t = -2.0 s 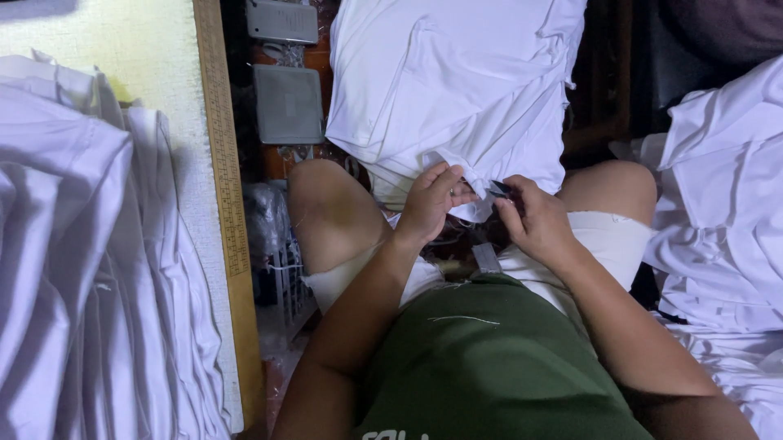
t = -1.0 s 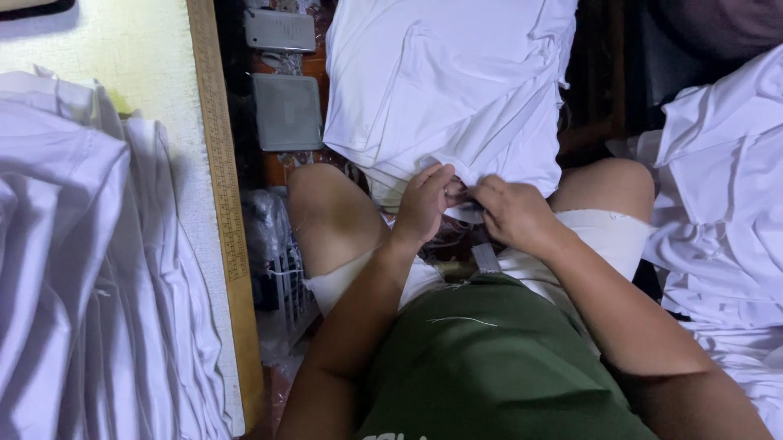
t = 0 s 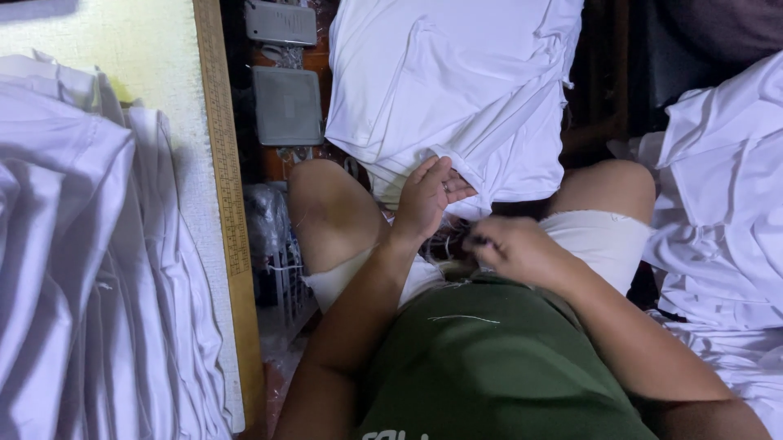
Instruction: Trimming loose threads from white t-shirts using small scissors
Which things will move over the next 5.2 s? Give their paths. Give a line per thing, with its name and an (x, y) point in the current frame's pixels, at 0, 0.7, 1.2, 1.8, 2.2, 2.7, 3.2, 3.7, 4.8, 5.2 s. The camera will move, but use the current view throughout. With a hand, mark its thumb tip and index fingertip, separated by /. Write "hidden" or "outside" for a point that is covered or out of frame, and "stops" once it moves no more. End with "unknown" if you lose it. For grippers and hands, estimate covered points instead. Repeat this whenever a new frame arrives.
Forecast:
small black thread snips: (480, 241) (485, 188) (491, 184) (517, 172) (506, 189) (512, 187) (504, 184) (493, 182) stops
left hand: (447, 154)/(446, 168) (447, 156)/(450, 170) (453, 160)/(454, 177) (457, 158)/(457, 177) (468, 166)/(463, 186) (474, 174)/(471, 182) (473, 172)/(467, 188) (470, 173)/(466, 190) (472, 179)/(469, 194) (475, 180)/(475, 194)
right hand: (477, 248)/(468, 242) (485, 194)/(482, 177) (485, 196)/(498, 176) (503, 174)/(508, 159) (486, 193)/(492, 169) (499, 192)/(501, 169) (502, 198)/(507, 177) (493, 195)/(497, 180) (495, 191)/(500, 180) (497, 195)/(503, 181)

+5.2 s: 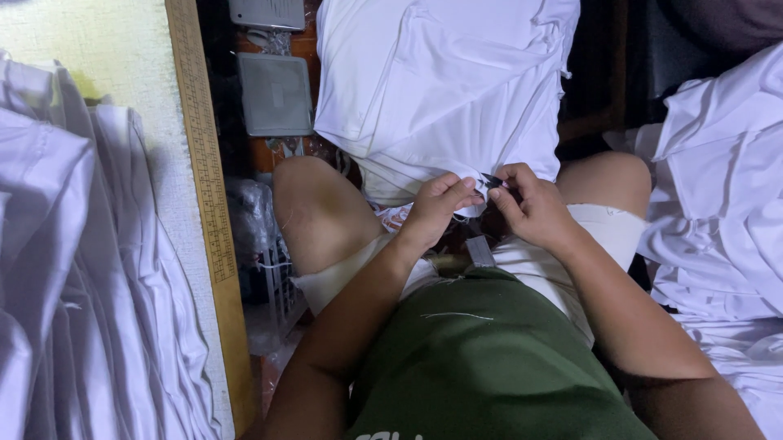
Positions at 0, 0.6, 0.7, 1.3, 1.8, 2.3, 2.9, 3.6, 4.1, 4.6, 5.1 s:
small black thread snips: (494, 181) (492, 181) (490, 181) (488, 180) (487, 179) (486, 177) (478, 175) (484, 175) (489, 175) (497, 179) (487, 179)
white t-shirt: (470, 132) (470, 132) (470, 132) (468, 133) (468, 131) (466, 132) (466, 132) (465, 132) (467, 109) (469, 119) (463, 124)
left hand: (471, 177)/(470, 192) (475, 182)/(474, 198) (476, 183)/(476, 197) (475, 184)/(474, 199) (473, 185)/(471, 201) (473, 183)/(465, 206) (474, 186)/(463, 209) (475, 189)/(460, 210) (465, 152)/(469, 176) (456, 167)/(447, 179) (451, 165)/(449, 180)
right hand: (493, 194)/(500, 179) (494, 194)/(500, 178) (491, 194)/(499, 178) (492, 191)/(499, 178) (492, 190)/(498, 178) (492, 186)/(500, 179) (483, 186)/(489, 179) (486, 183)/(490, 181) (478, 183)/(485, 152) (491, 186)/(485, 156) (486, 192)/(489, 173)

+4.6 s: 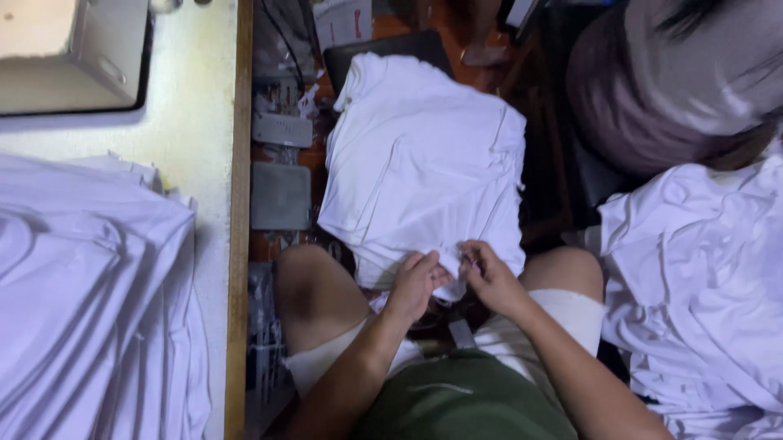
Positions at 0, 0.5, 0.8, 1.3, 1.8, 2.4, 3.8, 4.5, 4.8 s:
small black thread snips: (471, 262) (463, 261) (456, 256) (451, 254) (446, 252) (451, 255) (471, 254) (461, 261) (461, 254)
left hand: (438, 251)/(431, 262) (433, 250)/(432, 262) (434, 253)/(435, 264) (438, 255)/(442, 262) (439, 260)/(444, 266) (441, 260)/(446, 267) (435, 250)/(434, 250) (438, 256)/(440, 260) (431, 249)/(434, 252)
right hand: (467, 268)/(460, 243) (463, 271)/(464, 257) (455, 267)/(460, 255) (452, 262)/(456, 256) (448, 261)/(454, 254) (454, 264)/(457, 256) (462, 256)/(459, 254) (449, 259)/(450, 256) (452, 256)/(450, 255)

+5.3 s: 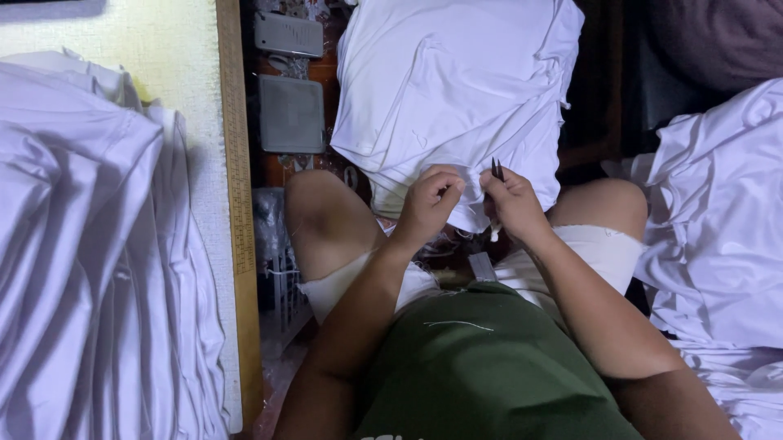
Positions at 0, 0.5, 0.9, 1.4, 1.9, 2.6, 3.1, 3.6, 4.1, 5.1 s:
small black thread snips: (497, 175) (483, 209) (484, 204) (525, 159) (528, 158) (527, 156) (501, 189) (490, 233) (502, 193) (512, 175)
white t-shirt: (477, 139) (476, 139) (478, 140) (476, 139) (478, 140) (478, 138) (489, 145) (454, 67) (447, 82) (447, 82)
left hand: (459, 182)/(465, 187) (469, 177)/(471, 183) (468, 181)/(470, 186) (466, 233)/(450, 257) (479, 198)/(473, 185) (495, 206)/(472, 183) (464, 150)/(462, 158) (383, 25)/(365, 16) (384, 202)/(388, 203) (451, 176)/(449, 191)
right hand: (483, 176)/(480, 187) (485, 194)/(475, 212) (485, 190)/(479, 207) (504, 165)/(507, 168) (505, 165)/(509, 167) (505, 165)/(509, 167) (476, 192)/(483, 181) (481, 237)/(471, 225) (496, 195)/(493, 186) (498, 178)/(495, 180)

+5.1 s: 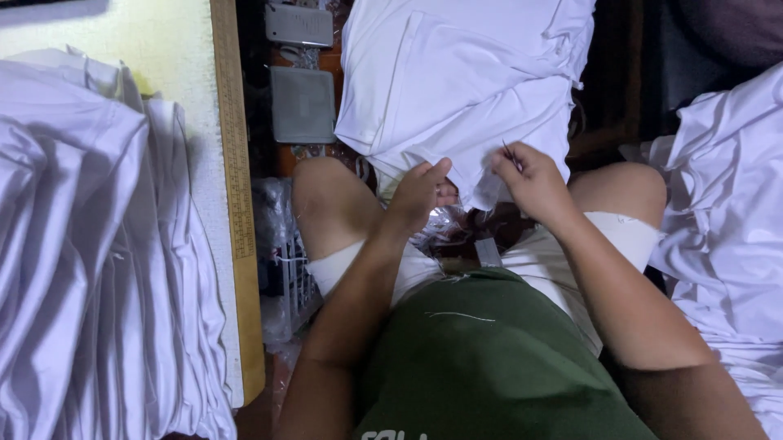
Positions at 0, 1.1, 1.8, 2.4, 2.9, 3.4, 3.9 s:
small black thread snips: (511, 158) (481, 192) (494, 196) (489, 191) (477, 192) (503, 199) (483, 185)
white t-shirt: (492, 134) (480, 144) (482, 143) (478, 142) (485, 140) stops
left hand: (448, 160)/(447, 175) (449, 173)/(445, 188) (450, 173)/(446, 185) (439, 172)/(437, 182) (442, 174)/(441, 184) (443, 165)/(445, 179) (465, 190)/(467, 163)
right hand: (496, 161)/(494, 163) (481, 205)/(487, 189) (476, 201)/(491, 197) (486, 202)/(494, 184) (471, 200)/(477, 183) (487, 201)/(490, 187) (464, 182)/(467, 182)

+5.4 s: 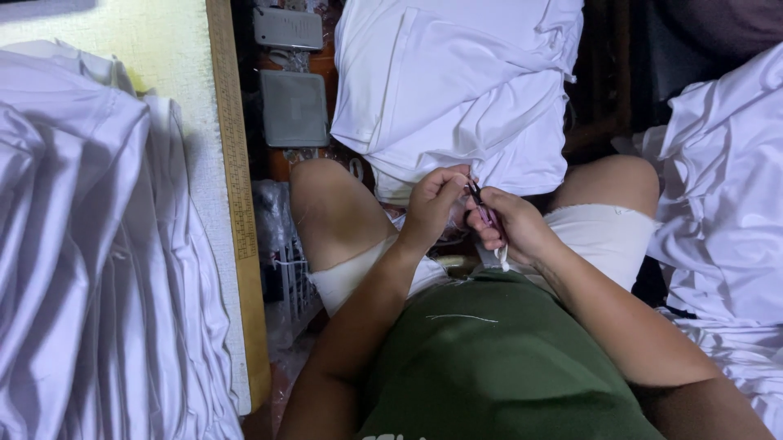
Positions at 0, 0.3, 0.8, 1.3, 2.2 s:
small black thread snips: (482, 205) (485, 202) (505, 189) (516, 178) (535, 138)
left hand: (461, 175)/(468, 177) (469, 181)/(475, 190) (468, 183)/(474, 184) (470, 191)/(476, 194) (464, 143)/(464, 157)
right hand: (481, 192)/(474, 206) (484, 185)/(480, 200) (509, 168)/(491, 188) (490, 178)/(507, 163) (513, 143)/(516, 140)

